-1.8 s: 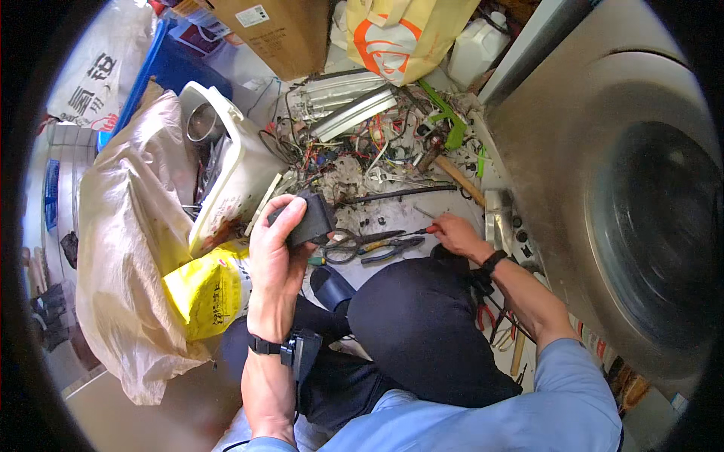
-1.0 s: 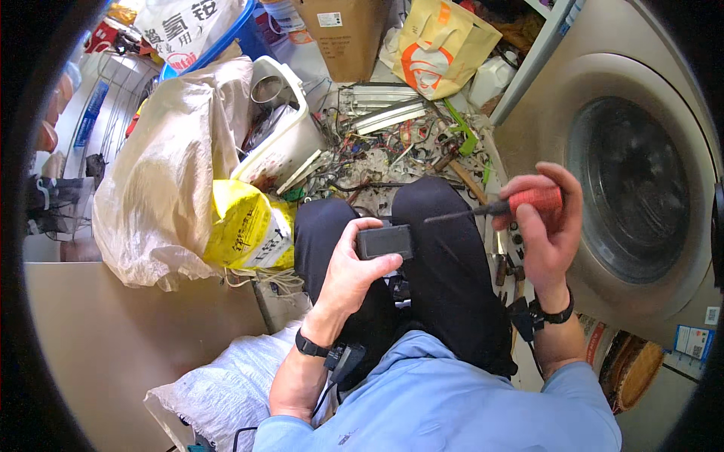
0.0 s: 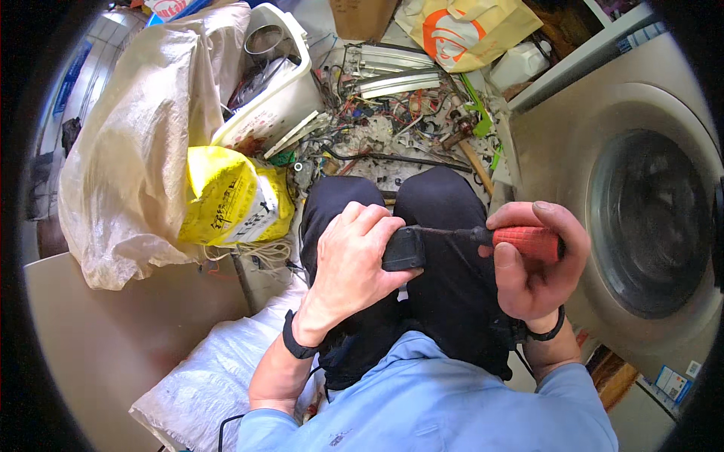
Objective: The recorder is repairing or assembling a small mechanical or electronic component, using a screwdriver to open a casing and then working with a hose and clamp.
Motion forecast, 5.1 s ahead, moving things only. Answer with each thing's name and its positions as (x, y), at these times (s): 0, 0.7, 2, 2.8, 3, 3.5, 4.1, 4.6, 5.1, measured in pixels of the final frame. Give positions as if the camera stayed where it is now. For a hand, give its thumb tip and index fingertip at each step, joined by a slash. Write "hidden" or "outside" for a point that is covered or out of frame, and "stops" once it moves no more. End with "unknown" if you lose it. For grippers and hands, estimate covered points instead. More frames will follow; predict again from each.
small black casing: (403, 250) (399, 248) (396, 260) (475, 110) (456, 174) (443, 201) (447, 192) stops
red-handled screwdriver: (496, 237) (426, 198) (445, 209) (487, 140) hidden hidden hidden hidden hidden
black hose with metal clamp and wire: (390, 157) (390, 157) (390, 157) (390, 157) (390, 157) (390, 157) (396, 141) (445, 126) (451, 178)
left hand: (410, 267)/(402, 226) (413, 262)/(404, 226) (412, 272)/(402, 223) (448, 97)/(424, 60) (334, 47)/(332, 47) (324, 142)/(318, 139) (361, 187)/(355, 184) (345, 136)/(341, 113) (387, 170)/(378, 163)
right hand: (494, 247)/(540, 200) (406, 193)/(403, 181) (423, 225)/(430, 203) (464, 157)/(461, 135) (463, 197)/(467, 188) (452, 210)/(458, 203) (432, 163)/(430, 160) (490, 145)/(488, 137) (506, 188)/(520, 191)

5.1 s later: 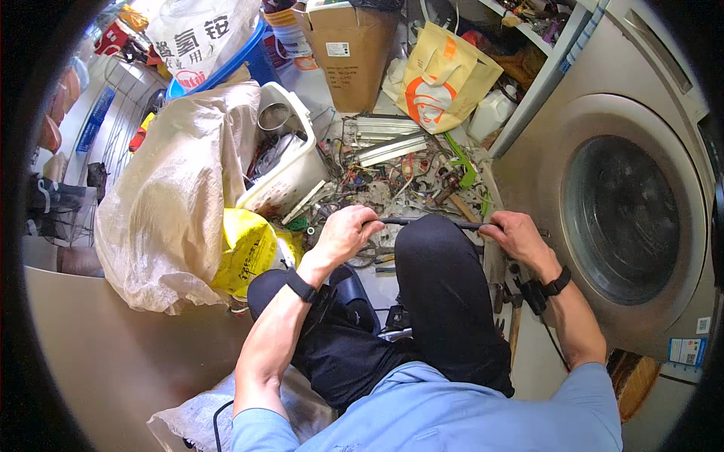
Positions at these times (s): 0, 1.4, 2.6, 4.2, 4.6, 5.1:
black hose with metal clamp and wire: (421, 221) (409, 163) (368, 135) (387, 120) (390, 123) (376, 132)
left hand: (382, 226)/(375, 221) (358, 183)/(357, 169) (324, 150)/(341, 166) (351, 154)/(353, 149) (371, 168)/(372, 163) (377, 175)/(367, 162)
right hand: (483, 227)/(497, 227) (466, 169)/(474, 160) (403, 163)/(424, 159) (425, 142)/(432, 125) (433, 141)/(429, 121) (418, 148)/(413, 134)

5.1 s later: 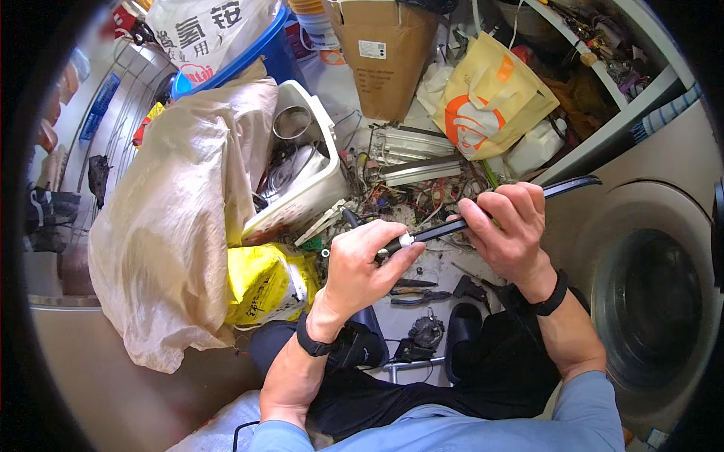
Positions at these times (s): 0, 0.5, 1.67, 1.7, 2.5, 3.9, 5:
black hose with metal clamp and wire: (436, 232) (431, 231) (439, 226) (438, 226) (420, 222) (420, 219) (432, 210)
left hand: (417, 248)/(406, 230) (404, 240)/(395, 235) (400, 250)/(387, 251) (400, 248)/(386, 250) (390, 238)/(369, 245) (387, 232)/(380, 220) (392, 251)/(396, 213)
right hand: (471, 221)/(471, 207) (463, 229)/(463, 216) (485, 223)/(498, 218) (486, 222)/(502, 216) (470, 211)/(486, 205) (438, 228)/(453, 217) (476, 207)/(484, 210)

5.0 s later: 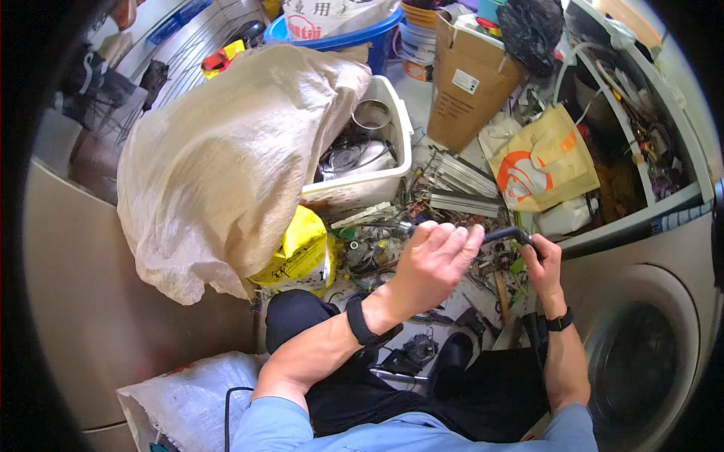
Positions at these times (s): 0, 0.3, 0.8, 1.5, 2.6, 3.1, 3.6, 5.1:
black hose with metal clamp and wire: (492, 235) (475, 227) (467, 194) (470, 226) (425, 202) (444, 188) (473, 204) (489, 214)
left hand: (458, 257)/(478, 226) (436, 233)/(449, 212) (435, 218)/(430, 209) (487, 195)/(490, 195) (436, 177)/(440, 175) (442, 187)/(445, 189) (470, 199)/(465, 213) (485, 226)/(489, 219)
right hand: (520, 245)/(524, 250) (529, 238)/(530, 248) (498, 231)/(490, 252) (456, 244)/(454, 237) (512, 256)/(517, 250) (469, 389)/(471, 391) (446, 429)/(447, 431) (539, 263)/(546, 250)

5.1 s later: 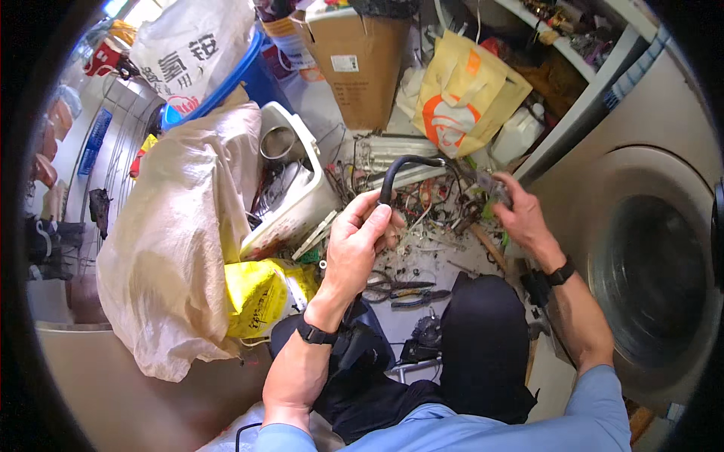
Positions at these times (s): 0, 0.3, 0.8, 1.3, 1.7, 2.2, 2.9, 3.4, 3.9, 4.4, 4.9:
black hose with metal clamp and wire: (387, 192) (372, 209) (379, 204) (386, 202) (386, 196) (381, 206) (385, 201) (384, 209) (392, 206) (391, 201) (389, 212)
metal utility knife: (493, 188) (459, 176) (396, 224) (402, 220) (400, 210) (395, 220) (395, 211) (411, 209) (404, 224) (407, 218) (412, 206)
left hand: (385, 207)/(392, 196) (374, 209)/(386, 199) (382, 226)/(391, 214) (403, 231)/(396, 213) (395, 216)/(395, 224) (407, 222)/(402, 220) (401, 216)/(389, 241) (401, 225)/(400, 221) (407, 229)/(404, 225) (408, 224)/(399, 229) (397, 230)/(400, 217)
right hand: (494, 206)/(495, 188) (454, 180)/(453, 163) (416, 225)/(415, 218) (419, 219)/(422, 213) (418, 209)/(421, 205) (416, 221)/(417, 215) (414, 213)/(418, 209) (408, 222)/(416, 204) (410, 236)/(427, 223) (410, 230)/(432, 219) (415, 219)/(426, 222)

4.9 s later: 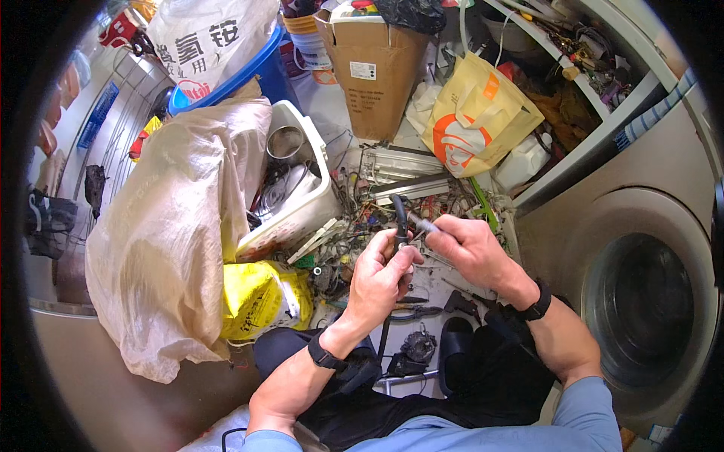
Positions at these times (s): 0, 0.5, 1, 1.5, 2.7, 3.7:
black hose with metal clamp and wire: (402, 228) (410, 229) (421, 235) (414, 229) (403, 231) (410, 223)
metal utility knife: (425, 225) (425, 248) (450, 198) (426, 252) (419, 233) (422, 243)
left hand: (409, 247)/(411, 234) (421, 259)/(412, 239) (427, 269)/(416, 251) (419, 262)/(412, 242) (414, 253)/(409, 240) (403, 244)/(414, 247)
right hand: (428, 238)/(436, 242) (426, 263)/(442, 247) (445, 219)/(463, 214) (427, 269)/(440, 249) (425, 236)/(430, 257) (420, 263)/(428, 243)

